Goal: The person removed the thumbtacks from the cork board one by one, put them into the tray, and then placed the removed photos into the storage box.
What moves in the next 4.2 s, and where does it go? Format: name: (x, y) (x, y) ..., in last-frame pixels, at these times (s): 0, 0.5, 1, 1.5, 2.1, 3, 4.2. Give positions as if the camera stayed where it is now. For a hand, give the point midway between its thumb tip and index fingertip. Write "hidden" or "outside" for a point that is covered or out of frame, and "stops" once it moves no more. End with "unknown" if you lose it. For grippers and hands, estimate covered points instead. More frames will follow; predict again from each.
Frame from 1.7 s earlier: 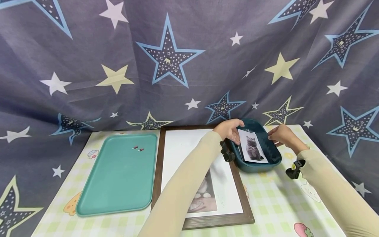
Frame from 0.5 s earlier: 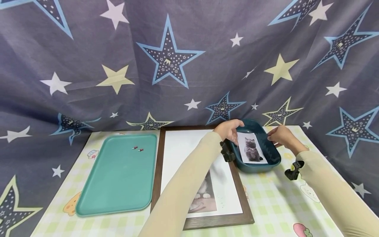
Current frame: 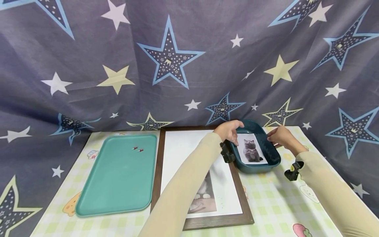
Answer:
left hand: (234, 130) (235, 130) (235, 131) (236, 133) (238, 129) (206, 132) (189, 159)
right hand: (262, 138) (262, 138) (262, 138) (262, 138) (262, 138) (256, 126) (198, 149)

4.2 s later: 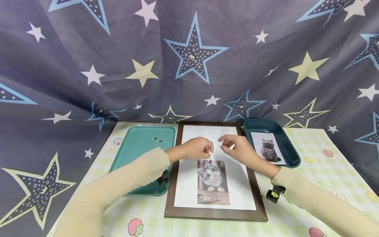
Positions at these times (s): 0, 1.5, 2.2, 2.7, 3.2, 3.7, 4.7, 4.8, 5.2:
left hand: (206, 153) (207, 162) stops
right hand: (215, 144) (210, 184) unknown

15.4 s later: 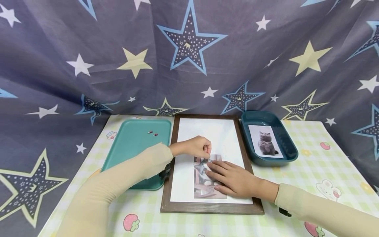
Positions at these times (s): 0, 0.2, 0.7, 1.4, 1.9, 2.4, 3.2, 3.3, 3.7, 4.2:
red thumbtack: (208, 154) (208, 154) (209, 153) (205, 147) (195, 137) (180, 129) (159, 126) (157, 127) (149, 129) (144, 132)
left hand: (203, 155) (203, 155) (205, 153) (199, 148) (189, 138) (175, 131) (155, 127) (154, 126) (144, 128) (140, 131)

